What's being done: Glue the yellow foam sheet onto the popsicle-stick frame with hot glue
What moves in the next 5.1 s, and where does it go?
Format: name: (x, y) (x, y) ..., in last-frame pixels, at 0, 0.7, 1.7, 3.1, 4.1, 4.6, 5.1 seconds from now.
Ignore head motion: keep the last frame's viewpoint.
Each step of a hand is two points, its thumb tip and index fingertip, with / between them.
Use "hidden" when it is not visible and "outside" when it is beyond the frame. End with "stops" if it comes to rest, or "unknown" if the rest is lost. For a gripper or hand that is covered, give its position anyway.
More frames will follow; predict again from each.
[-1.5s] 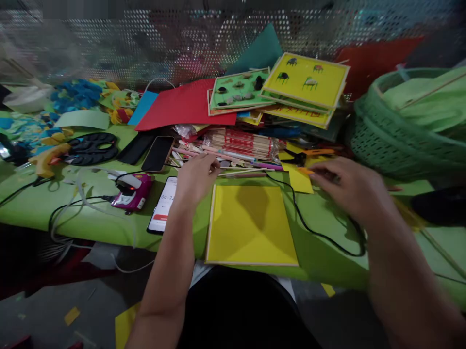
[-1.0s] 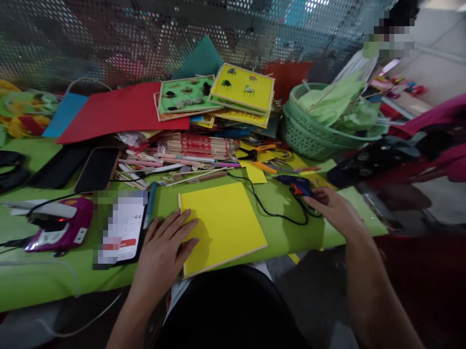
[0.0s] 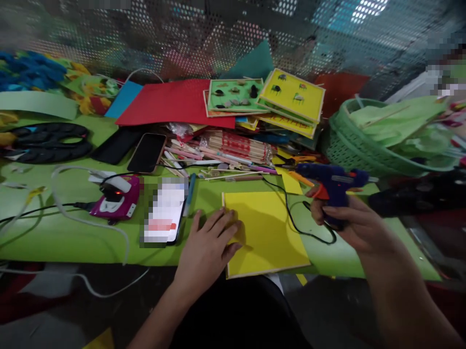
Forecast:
blue hot glue gun: (331, 180) (261, 191) (257, 194) (257, 193) (272, 194) (266, 194) (266, 194)
right hand: (325, 206)/(315, 195) (255, 201)/(262, 212) (251, 203)/(262, 215) (251, 203)/(262, 215) (266, 204)/(279, 221) (259, 204)/(271, 218) (258, 204)/(270, 217)

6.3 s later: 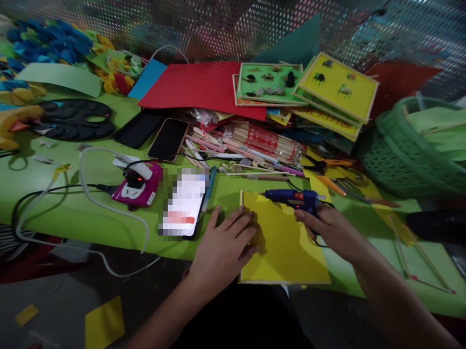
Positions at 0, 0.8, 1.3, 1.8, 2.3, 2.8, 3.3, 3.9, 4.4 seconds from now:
blue hot glue gun: (300, 199) (300, 200) (304, 201) (306, 202) (308, 202) (300, 200) (300, 201) (302, 202) (315, 203)
yellow foam sheet with stick frame: (282, 238) (279, 241) (278, 241) (277, 241) (277, 241) (277, 241) (277, 241) (278, 249) (278, 241)
right hand: (293, 210)/(305, 228) (293, 211)/(306, 229) (296, 212)/(309, 228) (298, 213)/(312, 230) (301, 213)/(299, 224) (292, 211)/(298, 225) (292, 212)/(302, 226) (295, 213)/(308, 234) (309, 215)/(306, 225)

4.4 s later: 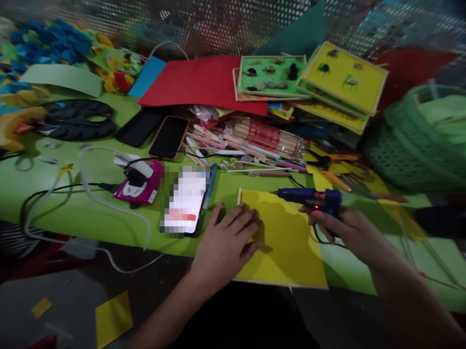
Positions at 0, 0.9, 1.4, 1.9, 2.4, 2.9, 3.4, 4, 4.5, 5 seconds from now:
blue hot glue gun: (319, 199) (314, 200) (316, 201) (315, 201) (317, 202) (331, 204) (323, 205) (322, 204) (320, 205) (330, 207)
left hand: (259, 242)/(262, 225) (258, 240)/(261, 225) (257, 239)/(261, 226) (265, 250)/(262, 226) (264, 248)/(261, 226) (262, 247)/(261, 223) (276, 255)/(275, 227) (275, 254)/(275, 227) (274, 253)/(275, 228) (288, 265)/(285, 228)
right hand: (312, 211)/(309, 221) (307, 211)/(321, 229) (307, 212)/(325, 232) (305, 212)/(324, 231) (308, 213)/(328, 234) (323, 216)/(321, 230) (314, 215)/(316, 230) (311, 215)/(324, 232) (311, 215)/(322, 234) (321, 219)/(324, 234)

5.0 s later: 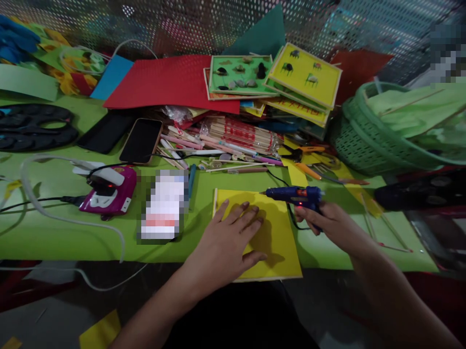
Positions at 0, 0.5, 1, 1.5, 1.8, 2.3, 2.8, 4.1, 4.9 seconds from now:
blue hot glue gun: (302, 196) (292, 196) (293, 196) (306, 197) (299, 196) (298, 197) (302, 197) (304, 199) (306, 198)
right hand: (295, 208)/(300, 221) (283, 205)/(295, 219) (283, 206)/(297, 221) (299, 209)/(305, 224) (291, 208)/(305, 224) (289, 207)/(307, 224) (293, 209)/(309, 225) (295, 209)/(309, 226) (300, 210)/(313, 226)

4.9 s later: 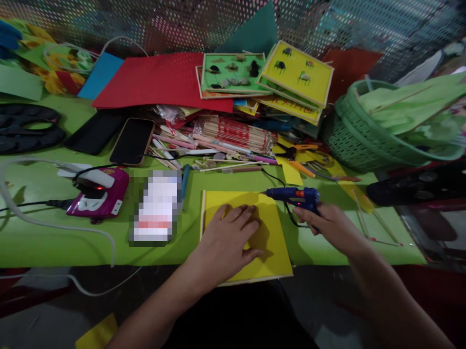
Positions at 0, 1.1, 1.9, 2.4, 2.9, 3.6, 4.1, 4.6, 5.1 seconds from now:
blue hot glue gun: (300, 196) (309, 198) (315, 197) (315, 197) (311, 197) (312, 197) (306, 196) (306, 198) (310, 198)
right hand: (293, 208)/(307, 223) (299, 208)/(312, 225) (306, 208)/(308, 222) (306, 208)/(311, 223) (302, 208)/(313, 224) (305, 208)/(313, 225) (298, 208)/(308, 223) (297, 209)/(307, 225) (302, 209)/(312, 225)

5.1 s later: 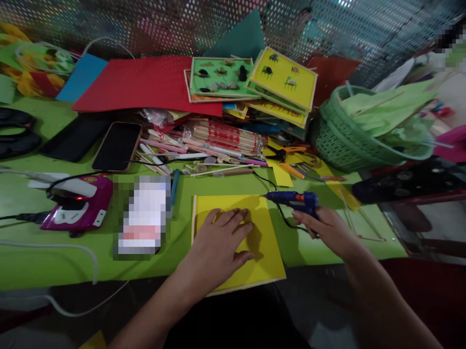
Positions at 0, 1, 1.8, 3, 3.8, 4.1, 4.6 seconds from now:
blue hot glue gun: (300, 200) (301, 200) (305, 200) (335, 191) (328, 200) stops
thin wooden stick: (221, 170) (221, 170) (221, 170) (221, 170) (222, 174) (223, 178) (223, 180)
left hand: (253, 253)/(253, 227) (253, 253)/(253, 227) (251, 251)/(254, 227) (217, 237)/(226, 229) (215, 235)/(216, 221) (215, 231)/(214, 217) (213, 229)/(214, 217)
right hand: (293, 211)/(303, 226) (293, 209)/(299, 224) (296, 210)/(302, 224) (335, 189)/(331, 187) (233, 168)/(232, 171) (235, 169)/(230, 170) (235, 174)/(232, 177)

